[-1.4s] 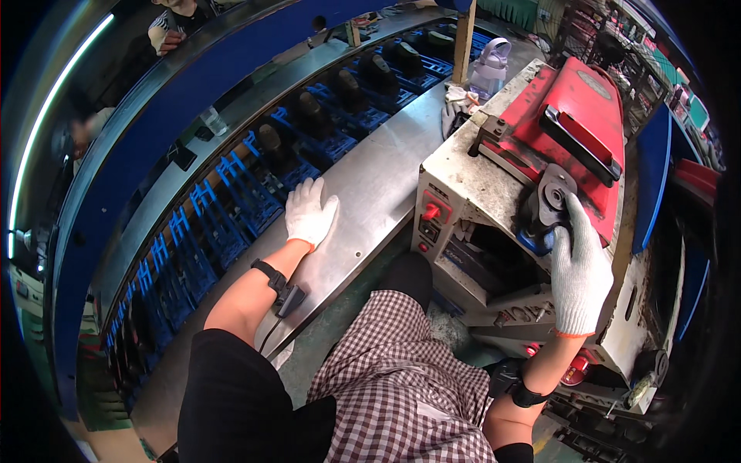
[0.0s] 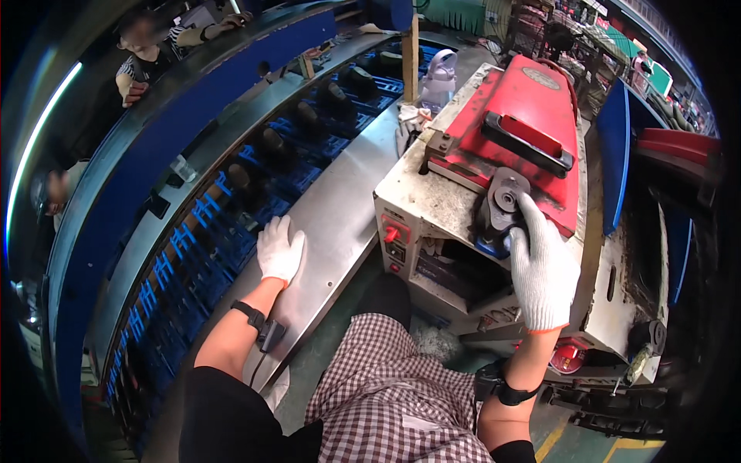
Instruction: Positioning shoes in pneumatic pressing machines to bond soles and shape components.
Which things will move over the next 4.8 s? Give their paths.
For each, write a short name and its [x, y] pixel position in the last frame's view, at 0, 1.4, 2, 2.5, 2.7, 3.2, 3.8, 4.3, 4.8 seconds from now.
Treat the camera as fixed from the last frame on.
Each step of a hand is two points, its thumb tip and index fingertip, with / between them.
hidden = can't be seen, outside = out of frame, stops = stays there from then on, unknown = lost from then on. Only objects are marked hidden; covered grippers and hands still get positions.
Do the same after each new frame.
black shoe on green last: hidden hidden [186, 260] [243, 251] [340, 225] [639, 289] [670, 283] [650, 239] [648, 245]
red press lid with black handle: [677, 156] [677, 156] [677, 156] [677, 156] [677, 156] [677, 156] [677, 156] [696, 180] [700, 193]
left hand: [300, 234]/[287, 217] [179, 219]/[179, 250] [175, 269]/[179, 267] [210, 272]/[245, 240] [288, 258]/[351, 223] [609, 348]/[600, 255] [706, 166]/[688, 99] unknown
right hand: [521, 236]/[527, 202] [534, 234]/[538, 200] [526, 235]/[533, 198] [525, 246]/[540, 204] [452, 347]/[483, 253] [651, 385]/[648, 342] [691, 289]/[688, 266] [643, 247]/[654, 222] [636, 252]/[654, 224]

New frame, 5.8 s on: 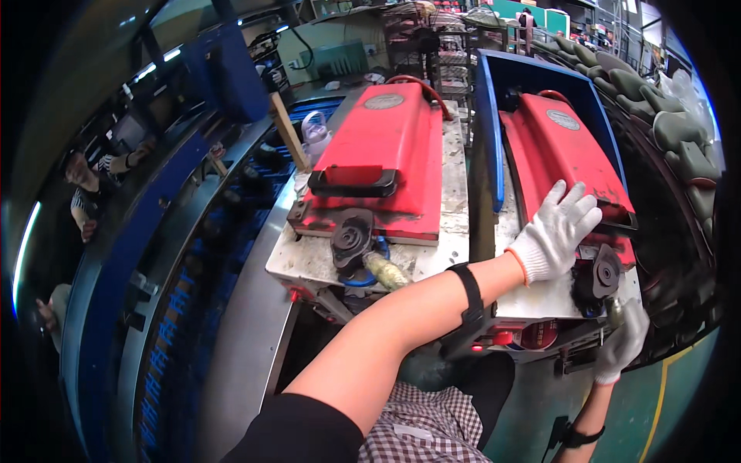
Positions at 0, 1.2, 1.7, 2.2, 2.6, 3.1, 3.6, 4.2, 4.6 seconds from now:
red press lid with black handle: [376, 156] [356, 148] [349, 153] [350, 150] [349, 150] [339, 155] [333, 155] [303, 180] [303, 180]
red press lid with black handle: [565, 168] [548, 172] stops
left hand: [574, 249]/[595, 212] [400, 210]/[383, 205] [405, 208]/[384, 204] [416, 196]/[389, 203] [405, 165]/[392, 200] [409, 200]/[383, 203] [405, 202]/[383, 202] [330, 145]/[345, 143] [231, 177]/[231, 160]
right hand: [625, 322]/[630, 303] [379, 267]/[379, 226] stops

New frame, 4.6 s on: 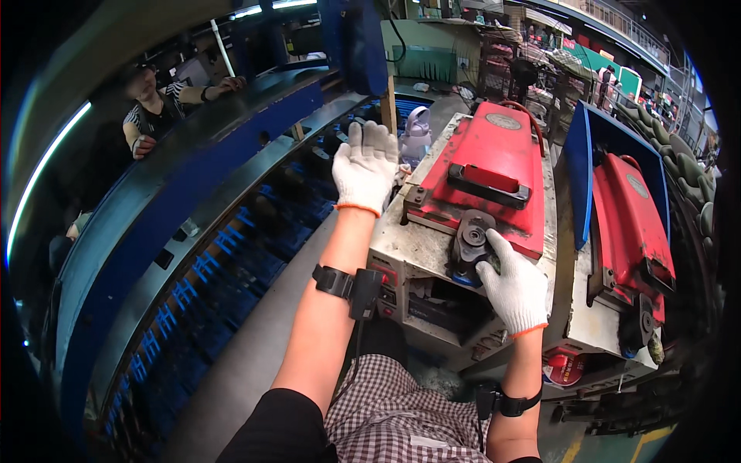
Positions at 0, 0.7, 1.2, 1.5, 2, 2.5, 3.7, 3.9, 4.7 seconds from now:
red press lid with black handle: [489, 168] [491, 162] [489, 161] [491, 161] [490, 159] [487, 158] [486, 160] [487, 160] [529, 91]
cam latch with taped lever: [474, 235] [474, 235] [474, 235] [474, 235] [474, 235] [474, 235] [474, 251] [479, 243] [478, 252]
left hand: [345, 139]/[356, 122] [527, 209]/[504, 198] [528, 207]/[505, 196] [528, 208]/[503, 197] [529, 207]/[504, 197] [527, 207]/[504, 197] [527, 206]/[505, 197] [523, 209]/[503, 200] [536, 97]/[525, 62]
right hand: [481, 266]/[493, 233] [484, 267]/[494, 234] [485, 268]/[495, 234] [485, 268]/[495, 233] [485, 268]/[494, 234] [485, 267]/[495, 233] [501, 267]/[492, 241] [474, 278]/[468, 255] [473, 179]/[495, 153]

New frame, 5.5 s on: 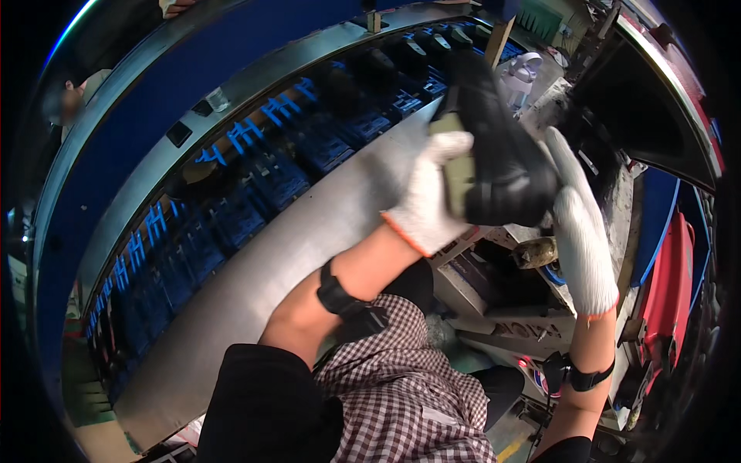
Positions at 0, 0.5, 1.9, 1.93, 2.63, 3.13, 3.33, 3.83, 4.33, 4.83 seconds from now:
black shoe on green last: [492, 145] [296, 114] hidden hidden hidden hidden hidden hidden hidden hidden
black shoe on green last: hidden hidden [326, 159] [352, 160] [591, 162] [617, 165] [617, 165] hidden hidden hidden
red press lid with black handle: [654, 98] [654, 98] [654, 98] [654, 98] [654, 98] [661, 125] [633, 154] [607, 166] [607, 161] [609, 156]
cam latch with taped lever: [544, 251] [544, 251] [544, 251] [544, 251] [544, 251] [544, 251] [544, 251] [559, 235] [585, 237] [585, 237]
left hand: [461, 134]/[488, 123] [311, 109]/[290, 112] [276, 167]/[316, 147] [305, 162]/[352, 139] unknown
right hand: [572, 182]/[560, 135] [653, 275]/[658, 250] [573, 212]/[559, 162] [552, 203]/[537, 149] [584, 143]/[597, 143] [620, 194]/[621, 182] [546, 297]/[549, 281] [536, 250]/[517, 218] [609, 363]/[615, 343] [643, 398]/[644, 392]

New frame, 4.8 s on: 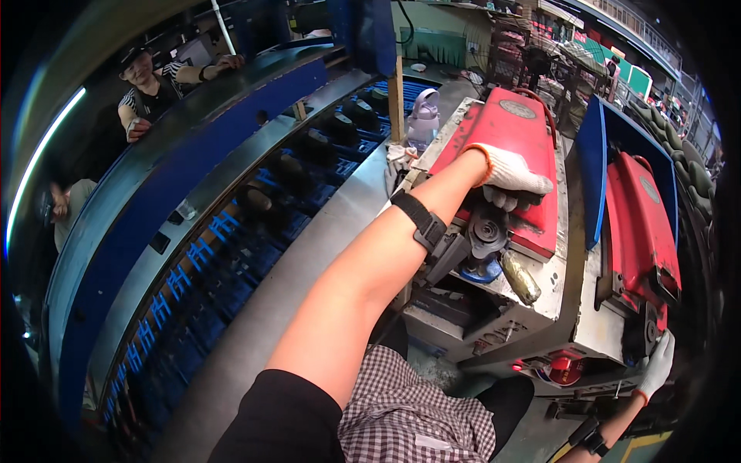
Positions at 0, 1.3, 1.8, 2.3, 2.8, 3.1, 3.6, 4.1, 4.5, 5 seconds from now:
black shoe on green last: hidden hidden hidden [642, 284] [638, 263] [635, 248] [288, 237] [229, 216] [279, 186] [279, 186]
red press lid with black handle: [639, 229] [639, 229] [639, 229] [682, 224] [651, 146] stops
left hand: [555, 189]/[519, 209] [549, 185]/[523, 203] [615, 248]/[623, 234] [667, 258]/[688, 234] [666, 254]/[665, 184] [577, 300]/[562, 239] [279, 244]/[285, 238] [248, 210]/[237, 226] [314, 257]/[294, 232] [322, 270]/[314, 252]
right hand: [666, 337]/[665, 331] [666, 333]/[665, 329] [649, 349]/[657, 344] [647, 289]/[658, 269] [666, 244]/[650, 242] [677, 303]/[661, 291] [500, 269]/[507, 222] [514, 263]/[514, 238] [506, 267]/[510, 235] [500, 265]/[510, 236]

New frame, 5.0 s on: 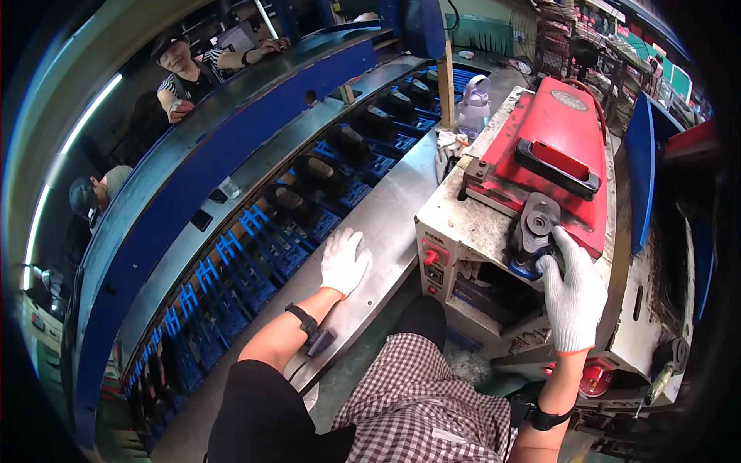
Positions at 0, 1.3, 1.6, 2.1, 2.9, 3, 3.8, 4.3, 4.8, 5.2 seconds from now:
black shoe on green last: hidden hidden hidden [157, 340] [223, 270] [226, 276] [625, 291] [699, 285] [678, 256] [675, 274]
left hand: [367, 254]/[360, 235] [362, 252]/[357, 236] [362, 252]/[357, 235] [281, 246]/[256, 243] [215, 269]/[224, 267] [212, 281]/[226, 273] [604, 339]/[592, 254] unknown
right hand: [548, 262]/[561, 232] [549, 260]/[561, 231] [548, 258]/[562, 230] [556, 259]/[566, 228] [558, 264]/[567, 234] [556, 263]/[567, 234] [641, 373]/[639, 323] [713, 282]/[706, 273] [672, 259]/[683, 240] [683, 280]/[692, 260]

